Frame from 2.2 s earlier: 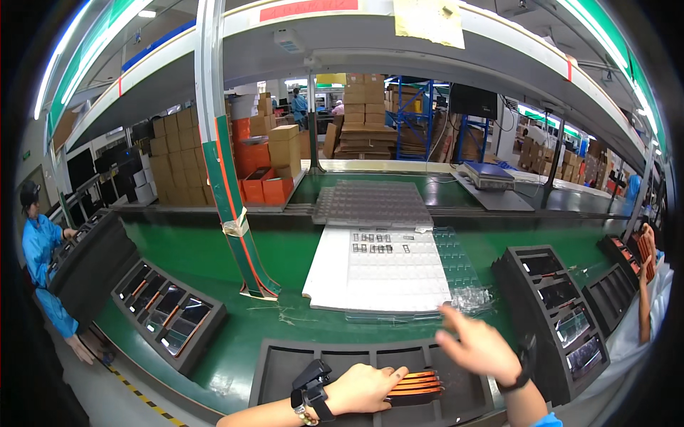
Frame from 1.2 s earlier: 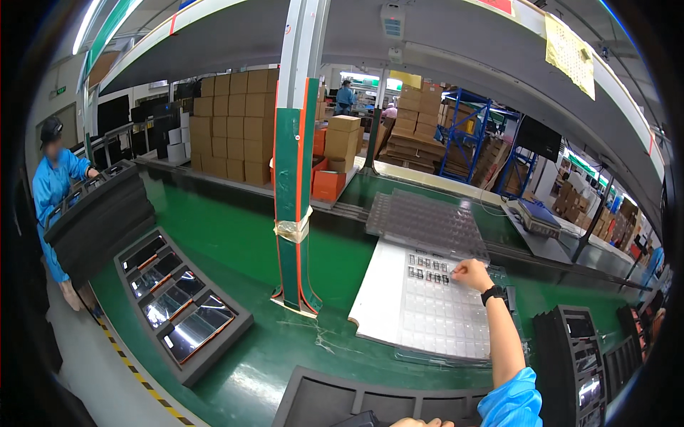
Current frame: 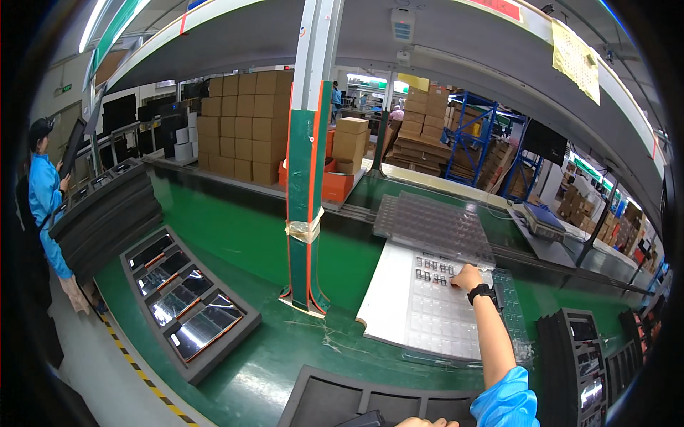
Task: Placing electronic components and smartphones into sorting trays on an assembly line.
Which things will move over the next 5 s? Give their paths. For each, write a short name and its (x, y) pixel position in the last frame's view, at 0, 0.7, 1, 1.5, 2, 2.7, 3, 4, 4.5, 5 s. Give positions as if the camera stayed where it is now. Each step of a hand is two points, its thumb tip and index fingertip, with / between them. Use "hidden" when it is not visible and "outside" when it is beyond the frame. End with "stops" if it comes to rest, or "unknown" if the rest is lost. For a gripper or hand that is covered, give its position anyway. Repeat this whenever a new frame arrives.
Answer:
small SIM card trays: (453, 282) (444, 280) (441, 278) (450, 296) outside outside outside outside outside outside
right hand: (451, 280)/(460, 281) (443, 284)/(445, 276) (441, 285)/(442, 278) (451, 302)/(452, 297) outside outside outside (495, 426)/(503, 424) outside outside

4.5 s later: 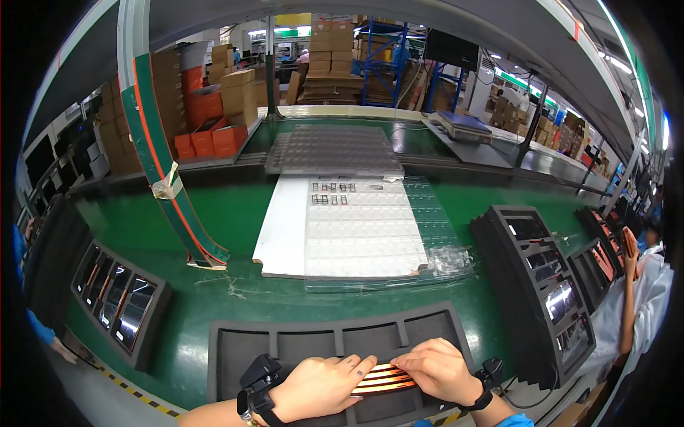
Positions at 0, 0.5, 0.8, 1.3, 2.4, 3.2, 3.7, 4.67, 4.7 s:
small SIM card trays: (428, 365) (430, 366) (431, 366) (430, 362) hidden (428, 365) (432, 364) (402, 374) (402, 373)
right hand: (404, 366)/(400, 364) (401, 393)/(405, 366) (449, 360)/(461, 347) (440, 361)/(449, 353) (413, 384)/(407, 369) (428, 370)/(440, 362) (438, 365)/(444, 361) (408, 373)/(408, 359) (406, 373)/(406, 360)

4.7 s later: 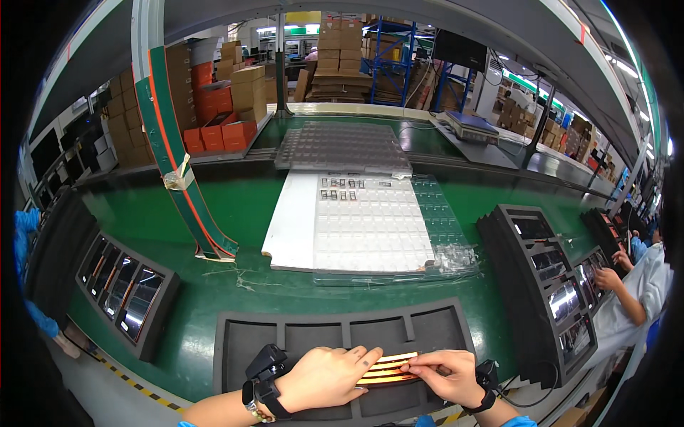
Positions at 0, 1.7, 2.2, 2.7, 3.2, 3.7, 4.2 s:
small SIM card trays: (407, 367) (429, 361) (432, 361) (423, 370) (404, 375) hidden hidden
left hand: (367, 388)/(376, 353) (365, 388)/(374, 353) (365, 388)/(375, 353) (365, 388)/(375, 352) (366, 388)/(375, 352) (366, 387)/(375, 351) (365, 382)/(352, 353)
right hand: (412, 367)/(412, 354) (436, 366)/(441, 351) (437, 369)/(445, 365) (416, 379)/(433, 371) (405, 378)/(413, 374) (401, 390)/(404, 379) (412, 381)/(417, 367)

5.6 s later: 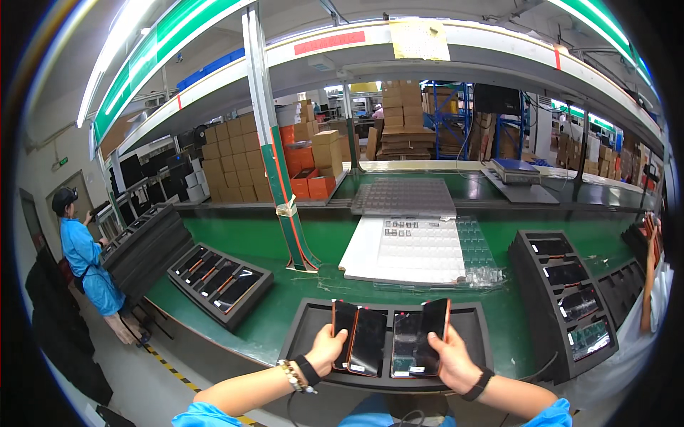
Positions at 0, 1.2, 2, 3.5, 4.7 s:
black foam tray: (388, 347) (388, 351) (573, 323) (567, 278) (567, 278)
black foam tray: (217, 279) (217, 279) (217, 279) (219, 278) (379, 346)
orange-edged smartphone: (343, 331) (317, 329) (539, 258) (551, 238) (551, 238)
orange-edged smartphone: (368, 342) (363, 344) (564, 305) (566, 265) (566, 265)
orange-edged smartphone: (406, 344) (408, 354) (587, 343) hidden (579, 295)
orange-edged smartphone: (432, 333) (460, 360) (602, 386) hidden hidden
orange-edged smartphone: (190, 263) (190, 263) (190, 263) (191, 260) (300, 339)
orange-edged smartphone: (204, 271) (204, 271) (204, 271) (204, 268) (354, 339)
orange-edged smartphone: (219, 281) (219, 281) (219, 281) (220, 277) (397, 349)
orange-edged smartphone: (236, 290) (236, 290) (236, 290) (237, 288) (444, 352)
left hand: (345, 330)/(344, 329) (279, 343)/(282, 348) (504, 238)/(498, 243) (239, 325)/(230, 312) (302, 356)/(289, 340)
right hand: (431, 334)/(430, 322) (488, 358)/(492, 351) unknown

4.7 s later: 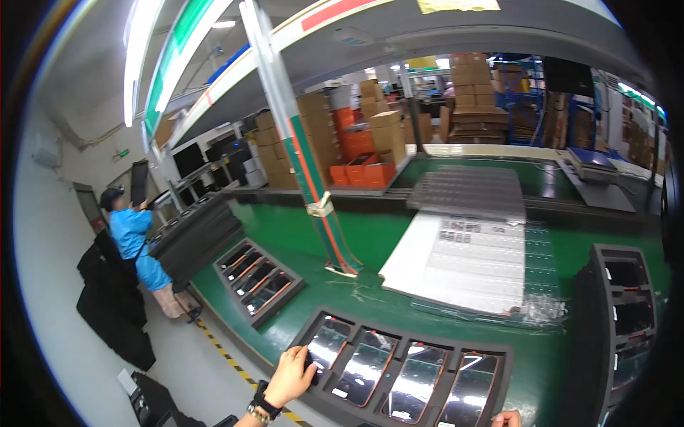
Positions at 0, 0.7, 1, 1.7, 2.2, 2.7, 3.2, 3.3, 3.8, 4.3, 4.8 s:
orange-edged smartphone: (325, 344) (324, 340) (357, 366) (376, 368) (421, 383) (441, 398) (473, 401) (488, 410) (493, 424) (436, 407) (435, 388)
orange-edged smartphone: (366, 366) (368, 373) (368, 373) (371, 366) (415, 379) (429, 388) (457, 390) (471, 397) (482, 399) (444, 388) (449, 376)
orange-edged smartphone: (415, 382) (421, 382) (421, 382) (421, 382) (421, 382) (420, 380) (444, 380) (459, 386) (477, 384) (449, 377) (457, 368)
orange-edged smartphone: (469, 392) (472, 386) (472, 386) (472, 386) (472, 386) (472, 386) (472, 386) (472, 386) (481, 350) (454, 361) (469, 354)
left hand: (317, 366)/(308, 347) (328, 349)/(317, 326) (364, 366)/(352, 339) (389, 365)/(372, 343) (426, 379)/(404, 364) (444, 383)/(438, 381) (462, 382)/(459, 380) (475, 389)/(473, 385) (490, 401)/(488, 389) (419, 393)/(435, 371) (432, 384)/(464, 354)
right hand: (501, 416)/(498, 418) (498, 416)/(494, 417) (498, 416)/(495, 417) (496, 414)/(493, 415) (491, 419)/(488, 421) (487, 418)/(486, 421) (492, 419)/(489, 422) (489, 417)/(494, 416) (492, 416)/(513, 403) (509, 412)/(527, 395) (475, 351)/(485, 331)

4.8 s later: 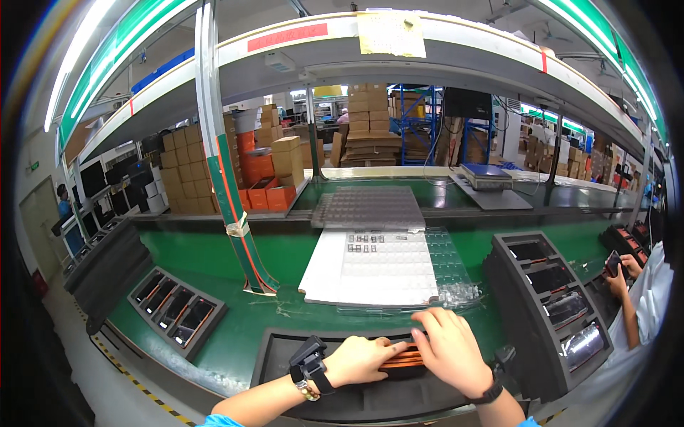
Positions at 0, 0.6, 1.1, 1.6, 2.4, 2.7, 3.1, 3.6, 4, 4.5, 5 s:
orange-edged smartphone: (404, 347) hidden hidden hidden hidden hidden hidden hidden hidden (415, 365) (403, 368)
small SIM card trays: (366, 248) (366, 248) (374, 249) (366, 245) (352, 246) (354, 247) (354, 248) (359, 247) (364, 235) (451, 356) (451, 366)
left hand: (385, 376)/(404, 343) (390, 385)/(400, 357) (394, 379)/(398, 364) (394, 378)/(398, 365) (392, 379)/(399, 361) (393, 380)/(400, 361) (393, 381)/(399, 362) (393, 380)/(397, 365) (393, 385)/(399, 357) (385, 381)/(393, 352) (382, 383)/(388, 356)
right hand: (416, 333)/(419, 315) (384, 251)/(390, 251) (384, 253)/(396, 250) (380, 247)/(383, 245) (364, 252)/(367, 246) (366, 256)/(368, 250) (367, 257)/(370, 250) (371, 250)/(375, 247) (379, 242)/(383, 240) (462, 373)/(468, 363) (459, 380)/(466, 377)

